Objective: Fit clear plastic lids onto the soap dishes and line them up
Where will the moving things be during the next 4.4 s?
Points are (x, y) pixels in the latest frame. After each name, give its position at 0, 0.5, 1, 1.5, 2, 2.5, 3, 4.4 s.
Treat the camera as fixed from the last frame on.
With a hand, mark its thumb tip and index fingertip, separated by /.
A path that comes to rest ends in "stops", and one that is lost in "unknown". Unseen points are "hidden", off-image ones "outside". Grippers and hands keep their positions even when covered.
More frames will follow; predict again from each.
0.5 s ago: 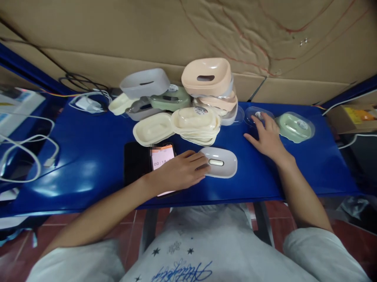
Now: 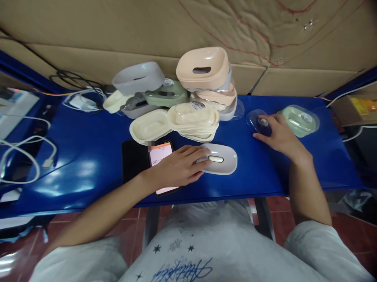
gray soap dish: (217, 159) (220, 157) (219, 158) (218, 159) (218, 161) (233, 153) (267, 130) (267, 130)
clear plastic lid with sticker: (260, 122) (219, 153) (219, 155) (218, 156) (218, 157) (234, 150) (266, 126) (266, 126)
left hand: (202, 169)/(211, 163) (204, 171)/(217, 166) (205, 169)/(209, 167) (203, 169)/(210, 169) (206, 171)/(210, 169) (206, 169)/(212, 161) (165, 123)/(164, 121) (162, 155)/(164, 151)
right hand: (254, 135)/(259, 117) (230, 175)/(221, 159) (226, 176)/(222, 163) (227, 177)/(221, 165) (230, 175)/(225, 161) (243, 168)/(242, 151) (224, 147)/(216, 127) (213, 107)/(204, 88)

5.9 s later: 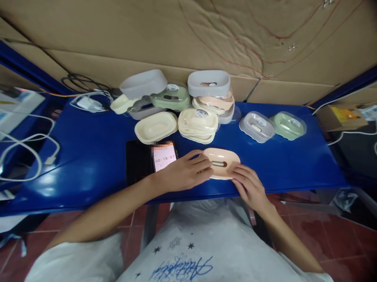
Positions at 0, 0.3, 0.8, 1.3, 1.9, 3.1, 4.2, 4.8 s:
peach soap dish: (220, 164) (219, 164) (217, 165) (216, 163) (218, 162) (234, 153) (242, 137) (242, 137)
clear plastic lid with sticker: (199, 118) (199, 118) (199, 118) (197, 117) (218, 160) (234, 150) (243, 134) (243, 134)
gray soap dish: (209, 83) (209, 83) (209, 83) (209, 83) (209, 83) (209, 83) (228, 121) (221, 156)
cream soap dish tray: hidden hidden hidden hidden (197, 121) (197, 121) (215, 157) (217, 167)
left hand: (206, 174)/(208, 175) (205, 175)/(207, 175) (207, 179)/(206, 176) (205, 176)/(204, 174) (206, 174)/(211, 169) (187, 144)/(189, 140) (202, 169)/(202, 170) (202, 172)/(205, 174)
right hand: (235, 182)/(228, 174) (230, 182)/(224, 173) (234, 168)/(227, 158) (206, 132)/(206, 115) (229, 178)/(233, 162) (243, 167)/(248, 151) (239, 146)/(240, 131) (231, 171)/(229, 164)

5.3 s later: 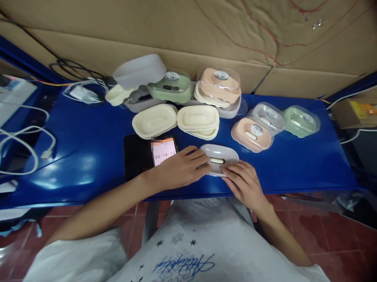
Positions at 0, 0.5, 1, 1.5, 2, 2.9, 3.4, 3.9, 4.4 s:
gray soap dish: (219, 159) (214, 154) (215, 153) (215, 156) (214, 154) (229, 147) (246, 143) stops
cream soap dish tray: (217, 162) (214, 156) (213, 154) hidden hidden hidden hidden hidden hidden
clear plastic lid with sticker: (219, 80) (219, 80) (219, 78) (223, 147) (214, 151) (230, 144) (248, 140) stops
peach soap dish: (220, 86) (220, 86) (220, 86) (220, 86) (220, 86) (220, 86) (220, 86) (220, 83) (219, 151)
cream soap dish tray: (198, 118) (198, 118) (198, 118) (198, 118) (198, 118) (198, 117) (205, 123) (211, 144) (201, 156)
left hand: (204, 171)/(204, 170) (203, 165)/(201, 165) (203, 165)/(200, 163) (205, 168)/(215, 165) (206, 166)/(208, 157) (185, 131)/(187, 125) (193, 139)/(193, 135) (202, 163)/(196, 160) (209, 184)/(220, 182)
right hand: (226, 179)/(222, 172) (225, 169)/(221, 162) (221, 90)/(220, 69) (233, 162)/(238, 142) (221, 168)/(220, 149) (238, 160)/(235, 142) (247, 157)/(255, 134) (225, 100)/(225, 94) (233, 174)/(230, 167)

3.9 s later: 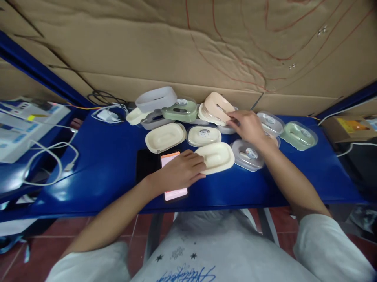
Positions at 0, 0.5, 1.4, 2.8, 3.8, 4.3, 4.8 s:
peach soap dish: (220, 108) (223, 164) (217, 170) stops
cream soap dish tray: (214, 157) (205, 168) (216, 171) (214, 170) hidden hidden hidden
clear plastic lid with sticker: (204, 133) (204, 133) (204, 133) (206, 144) (218, 167) stops
left hand: (206, 175)/(201, 172) (213, 194)/(223, 193) (208, 182)/(210, 183) (208, 181)/(207, 182) (208, 178)/(215, 179) (210, 179)/(220, 174) (208, 178)/(219, 174)
right hand: (225, 120)/(224, 115) (236, 186)/(232, 178) (230, 186)/(221, 178) (217, 150)/(210, 140) (224, 185)/(219, 174) (227, 184)/(223, 173) (227, 183)/(222, 170)

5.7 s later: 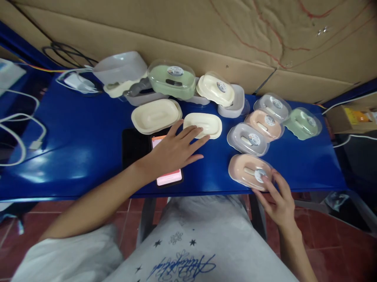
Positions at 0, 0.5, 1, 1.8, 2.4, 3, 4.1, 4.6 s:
peach soap dish: (252, 173) (296, 152) (305, 147) stops
clear plastic lid with sticker: (254, 172) (298, 150) (308, 145) stops
cream soap dish tray: (203, 125) (206, 136) (208, 137) (208, 141) (211, 151) (206, 141) (203, 145) (210, 154)
gray soap dish: (233, 102) (233, 102) (232, 99) (222, 123) (209, 139) (206, 136) (204, 143) (210, 153)
clear plastic lid with sticker: hidden hidden hidden (235, 110) (235, 110) (235, 110) (228, 115) (210, 124)
left hand: (201, 154)/(208, 138) (203, 161)/(210, 153) (200, 153)/(207, 146) (195, 151)/(202, 151) (201, 150)/(204, 148) (197, 148)/(203, 145) (198, 157)/(196, 153) (203, 166)/(200, 163)
right hand: (257, 189)/(264, 179) (288, 166)/(308, 153) (230, 115)/(231, 108) (236, 135)/(229, 128) (218, 156)/(215, 144) (215, 152)/(210, 140) (223, 132)/(222, 116) (214, 135)/(209, 119)

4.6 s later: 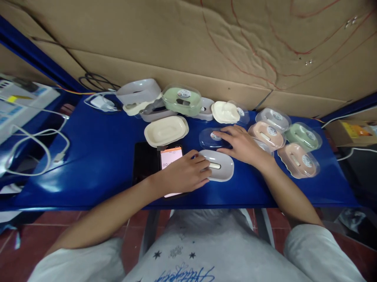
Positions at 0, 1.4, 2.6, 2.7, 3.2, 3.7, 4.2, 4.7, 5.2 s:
gray soap dish: (214, 165) (209, 153) (293, 132) (294, 133) stops
clear plastic lid with sticker: (214, 139) (209, 149) (294, 128) (295, 128) (298, 129) stops
cream soap dish tray: (166, 131) (166, 131) (172, 128) (172, 128) (176, 127) (203, 150) (208, 155) stops
gray soap dish: (204, 109) (204, 109) (204, 109) (204, 109) (204, 109) (204, 109) (202, 109) (202, 111) (207, 150)
left hand: (208, 178)/(205, 175) (200, 163)/(210, 150) (183, 137)/(183, 130) (176, 134)/(174, 128) (181, 137)/(179, 134) (204, 163)/(206, 159) (204, 170)/(211, 163) (196, 144)/(197, 136) (198, 144)/(196, 131)
right hand: (218, 148)/(213, 133) (213, 163)/(206, 149) (289, 141)/(301, 126) (287, 141)/(301, 126) (237, 135)/(234, 121) (219, 125)/(214, 112) (207, 121)/(204, 113) (211, 112)/(208, 113) (216, 163)/(210, 160)

